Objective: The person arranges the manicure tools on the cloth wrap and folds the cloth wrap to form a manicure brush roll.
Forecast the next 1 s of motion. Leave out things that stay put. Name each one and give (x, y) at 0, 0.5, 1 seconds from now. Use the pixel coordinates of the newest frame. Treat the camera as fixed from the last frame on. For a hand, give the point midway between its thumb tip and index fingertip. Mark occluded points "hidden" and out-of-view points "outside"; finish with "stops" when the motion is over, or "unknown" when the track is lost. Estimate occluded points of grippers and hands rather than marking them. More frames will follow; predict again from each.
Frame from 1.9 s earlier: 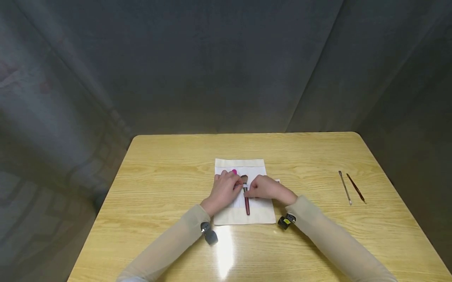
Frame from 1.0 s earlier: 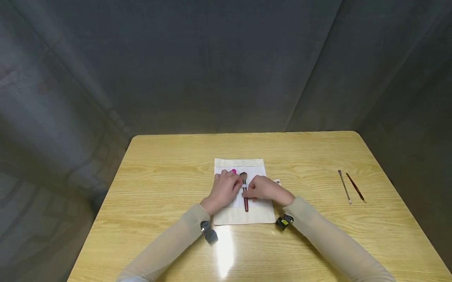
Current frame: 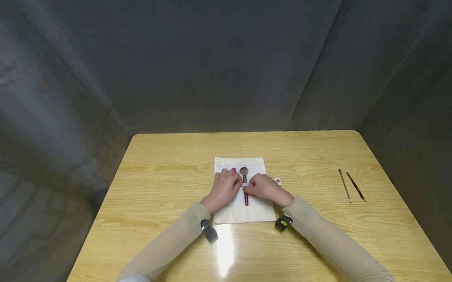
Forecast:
right hand: (251, 194) (251, 194) (268, 185)

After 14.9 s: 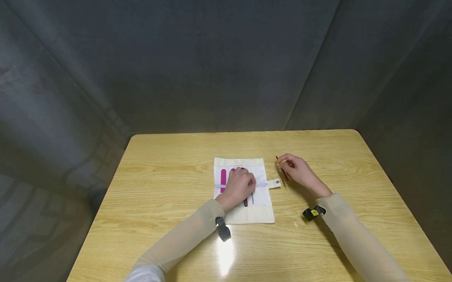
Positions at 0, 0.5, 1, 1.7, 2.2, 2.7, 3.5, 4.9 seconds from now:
thin dark red manicure tool: (282, 169) (281, 170) (278, 166) (279, 161) (266, 166) (258, 169) (257, 173) (257, 179)
right hand: (283, 163) (282, 165) (282, 166) (279, 165) (268, 167) (259, 169) stops

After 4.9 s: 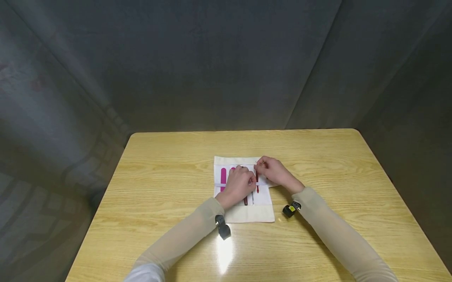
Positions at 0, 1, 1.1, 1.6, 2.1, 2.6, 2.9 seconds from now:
thin dark red manicure tool: (257, 178) (258, 187) stops
left hand: (256, 186) (256, 185) (256, 185) (257, 185) (256, 182) (238, 166) unknown
right hand: (259, 168) (261, 177) (261, 178) (262, 179) (265, 177) (273, 178) unknown

